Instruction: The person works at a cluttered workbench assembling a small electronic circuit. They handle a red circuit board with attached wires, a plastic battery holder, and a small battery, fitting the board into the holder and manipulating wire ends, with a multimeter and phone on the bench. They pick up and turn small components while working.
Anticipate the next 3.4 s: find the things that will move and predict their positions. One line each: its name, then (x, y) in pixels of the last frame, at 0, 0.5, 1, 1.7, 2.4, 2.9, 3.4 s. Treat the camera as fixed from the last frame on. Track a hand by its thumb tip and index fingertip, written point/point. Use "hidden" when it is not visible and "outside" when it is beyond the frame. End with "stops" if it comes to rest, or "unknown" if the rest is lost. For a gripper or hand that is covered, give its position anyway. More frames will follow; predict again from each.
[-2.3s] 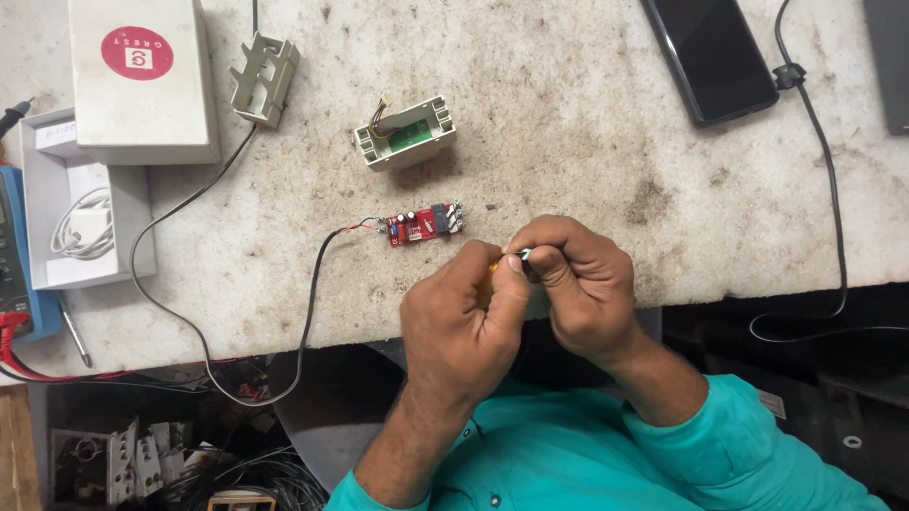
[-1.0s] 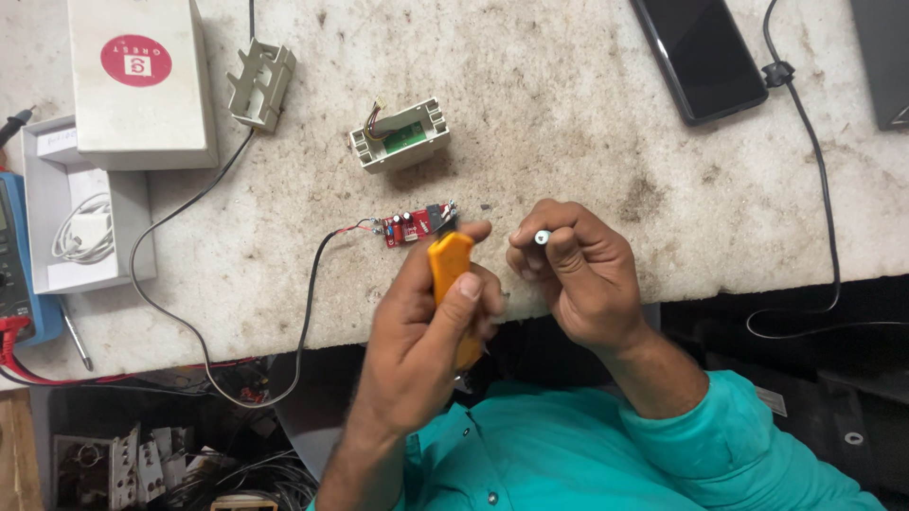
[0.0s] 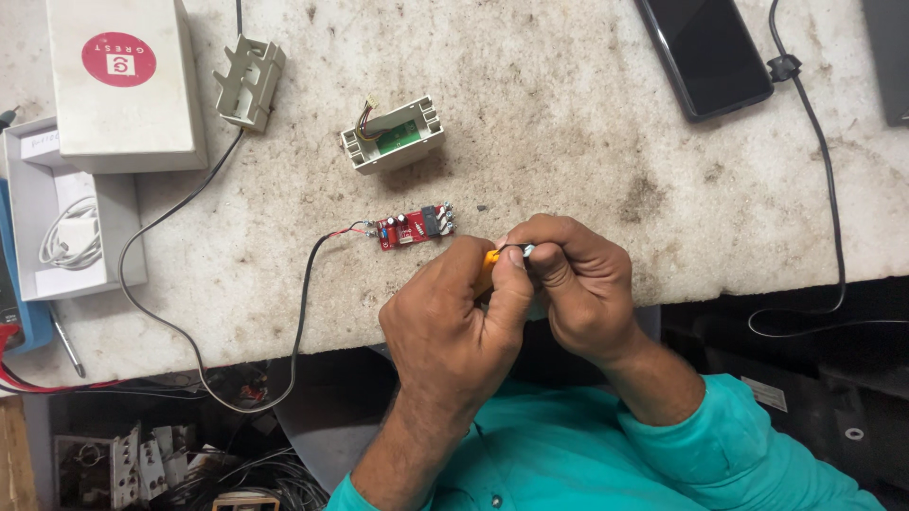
left hand: (517, 252)/(493, 275) (519, 248)/(497, 274) (514, 249)/(501, 269) (518, 247)/(510, 266) stops

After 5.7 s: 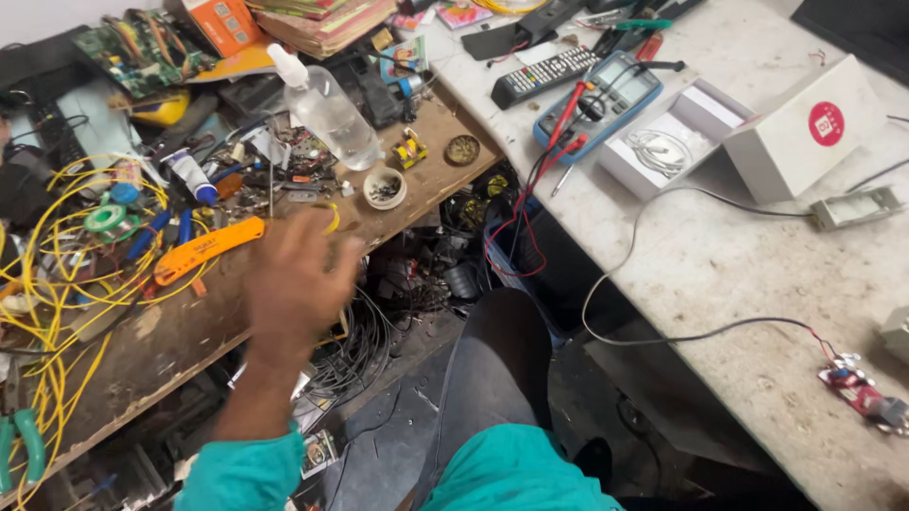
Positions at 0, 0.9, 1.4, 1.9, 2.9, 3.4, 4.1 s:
small light-blue battery: hidden hidden (710, 483) (708, 446) (719, 462) (816, 485) (744, 470)
small round tin of brown flux: (462, 149) (462, 149) (609, 317) (682, 419) (689, 420) (695, 429) (717, 445)
left hand: (348, 242)/(326, 221) (475, 167)/(440, 126) (589, 343)/(599, 274) (662, 460)/(689, 380) (671, 460)/(700, 383) (676, 473)/(697, 393) (697, 489)/(719, 409)

